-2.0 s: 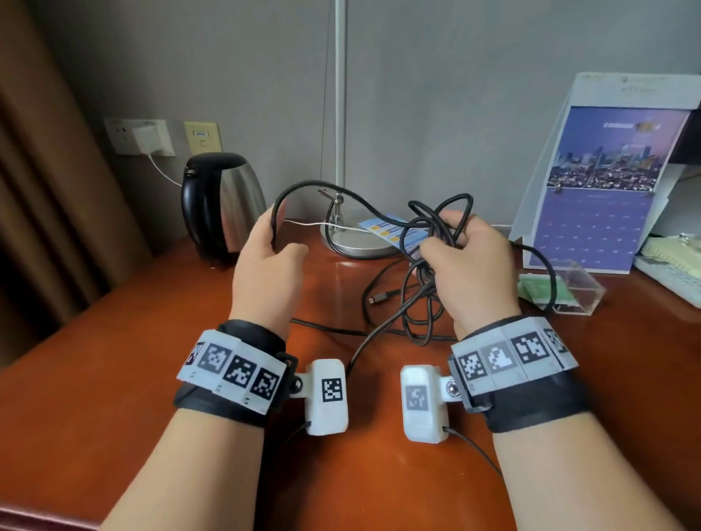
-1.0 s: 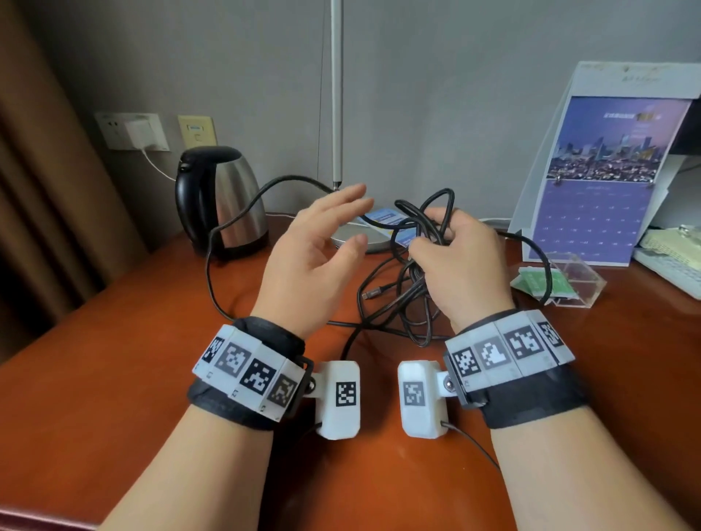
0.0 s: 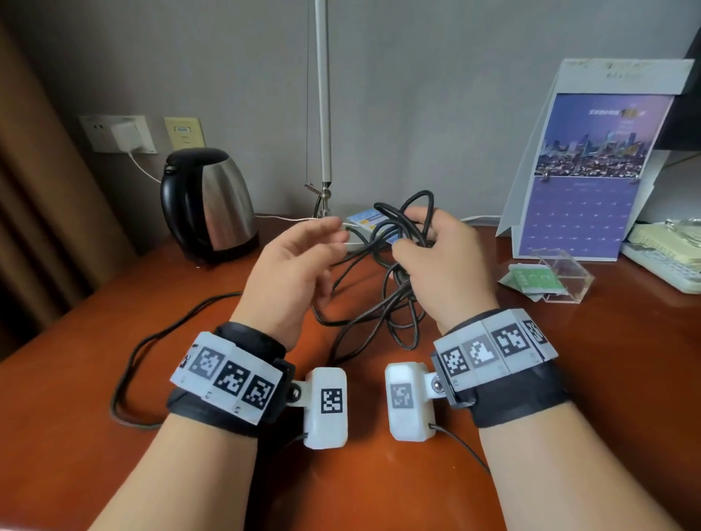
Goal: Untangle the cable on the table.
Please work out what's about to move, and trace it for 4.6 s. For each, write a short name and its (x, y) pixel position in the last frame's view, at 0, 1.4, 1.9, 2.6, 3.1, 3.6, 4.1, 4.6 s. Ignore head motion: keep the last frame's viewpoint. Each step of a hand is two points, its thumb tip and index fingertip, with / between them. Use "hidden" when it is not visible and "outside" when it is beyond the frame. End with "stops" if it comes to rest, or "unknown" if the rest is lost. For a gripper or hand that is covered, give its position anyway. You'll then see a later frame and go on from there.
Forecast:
tangled black cable: (403, 232) (414, 227) (409, 226) (407, 235) (404, 234) (409, 234) (400, 235) (386, 243)
left hand: (335, 249)/(339, 227) (333, 248)/(335, 218) (293, 209)/(294, 240) (289, 253)/(307, 219) (330, 236)/(316, 264) (270, 241)/(273, 230) (328, 234)/(316, 256) (345, 252)/(342, 236)
right hand: (400, 242)/(397, 213) (409, 232)/(411, 215) (407, 236)/(405, 211) (403, 248)/(418, 226) (400, 251)/(399, 210) (404, 250)/(404, 226) (393, 248)/(390, 220) (382, 260)/(374, 242)

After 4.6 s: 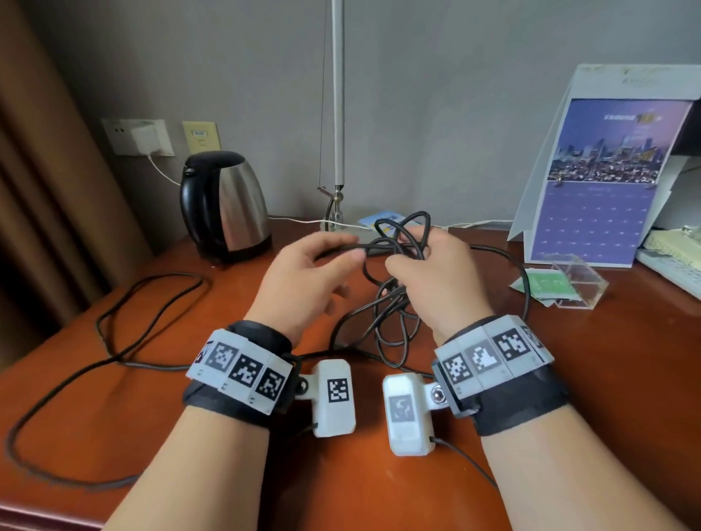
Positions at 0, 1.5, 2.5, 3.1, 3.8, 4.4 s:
tangled black cable: (399, 245) (414, 235) (400, 241) (422, 233) (384, 152) (393, 202)
left hand: (359, 254)/(355, 239) (284, 213)/(284, 232) (350, 244)/(348, 250) (280, 225)/(237, 189) (382, 208)/(375, 220) (379, 200)/(396, 167)
right hand: (394, 262)/(387, 244) (412, 250)/(406, 225) (394, 256)/(388, 219) (414, 246)/(407, 236) (386, 177)/(429, 139) (439, 172)/(427, 189)

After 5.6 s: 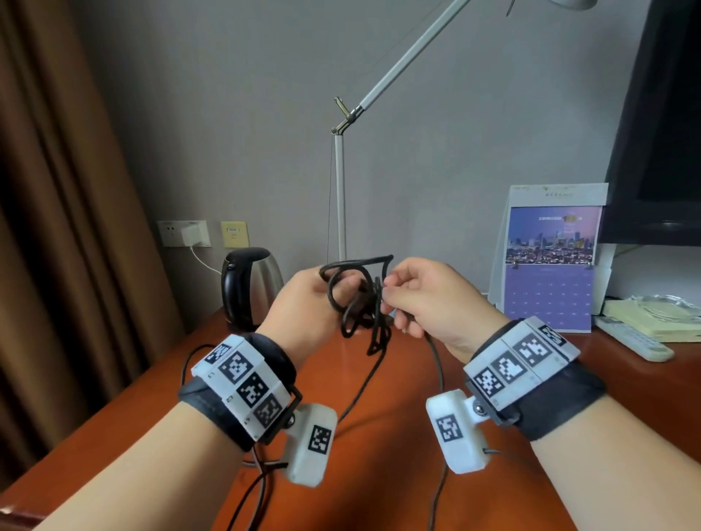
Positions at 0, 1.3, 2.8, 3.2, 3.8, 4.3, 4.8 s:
tangled black cable: (366, 300) (371, 308) (367, 432) (361, 416) (366, 435) (375, 410) (367, 393)
left hand: (358, 274)/(366, 291) (345, 261)/(357, 273) (383, 397)/(382, 409) (371, 354)/(384, 377) (384, 407)/(374, 414) (382, 369)/(376, 390) (376, 352)/(382, 368)
right hand: (387, 290)/(389, 290) (395, 308)/(398, 310) (454, 199)/(446, 213) (344, 338)/(366, 356) (441, 258)/(439, 268) (375, 309)/(378, 324) (361, 325)/(366, 342)

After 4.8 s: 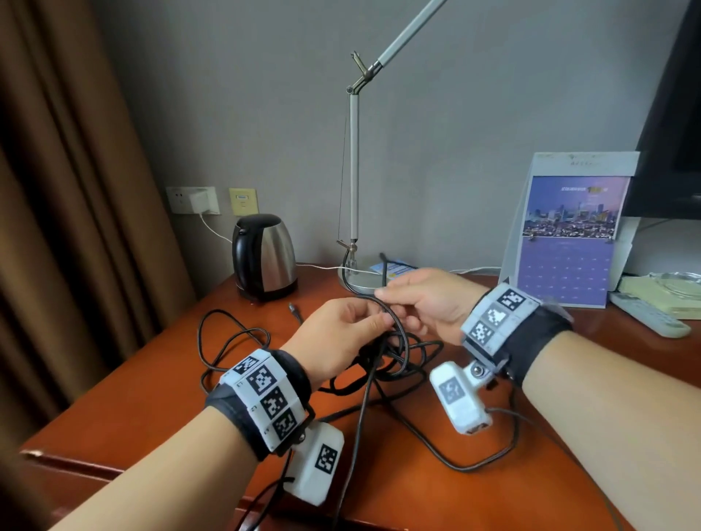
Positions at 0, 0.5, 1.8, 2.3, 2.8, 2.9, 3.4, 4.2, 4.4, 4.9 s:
tangled black cable: (381, 356) (378, 356) (368, 337) (361, 333) (348, 333) (341, 333) (318, 339) (286, 273) (291, 268) (302, 270)
left hand: (392, 316)/(397, 331) (384, 323)/(385, 340) (366, 300)/(370, 315) (361, 294)/(361, 310) (350, 295)/(370, 305) (343, 294)/(360, 310) (308, 306)/(321, 297) (251, 268)/(261, 249) (256, 263)/(266, 245) (272, 262)/(286, 250)
right hand: (376, 290)/(381, 307) (383, 283)/(391, 293) (345, 271)/(353, 278) (343, 253)/(348, 265) (333, 272)/(339, 277) (342, 260)/(345, 267) (407, 186)/(404, 204) (346, 393)/(352, 373) (349, 414)/(348, 397) (342, 399)/(347, 399)

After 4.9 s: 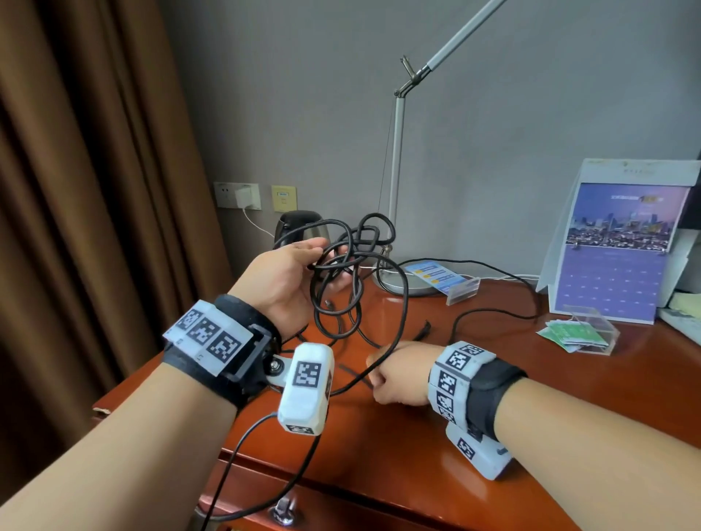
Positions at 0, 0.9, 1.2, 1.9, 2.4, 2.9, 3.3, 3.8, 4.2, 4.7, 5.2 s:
tangled black cable: (347, 264) (301, 273) (316, 279) (388, 280) (406, 278) (380, 280) (396, 279) (376, 273) (394, 279) (395, 274) (386, 273)
left hand: (321, 254)/(333, 244) (265, 265)/(276, 258) (295, 263)/(302, 255) (383, 293)/(387, 278) (396, 282)/(398, 277) (368, 276)/(368, 274) (386, 283)/(392, 280) (366, 280)/(364, 276) (396, 287)/(401, 278) (390, 283)/(395, 276) (364, 278)/(359, 281)
right hand: (378, 390)/(382, 390) (408, 264)/(404, 272) (340, 267)/(342, 289) (406, 291)/(407, 288) (439, 258)/(431, 273) (449, 261)/(433, 262) (416, 277)/(406, 279) (434, 269)/(426, 267) (407, 284)/(412, 287) (411, 282)/(409, 281) (422, 271)/(416, 280)

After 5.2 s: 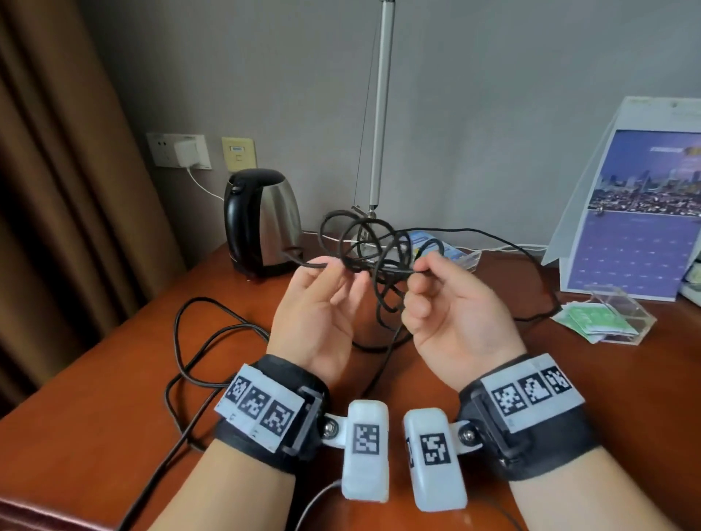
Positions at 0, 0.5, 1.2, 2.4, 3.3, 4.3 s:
tangled black cable: (375, 256) (340, 256) (360, 250) (387, 282) (366, 272) (375, 273)
left hand: (343, 263)/(336, 269) (313, 260)/(309, 261) (333, 253)/(338, 250) (381, 276)/(407, 271) (345, 256)/(350, 259) (359, 255)/(379, 265)
right hand: (425, 254)/(419, 267) (484, 232)/(474, 253) (455, 242)/(433, 236) (419, 260)/(402, 266) (436, 256)/(427, 264) (443, 253)/(435, 261)

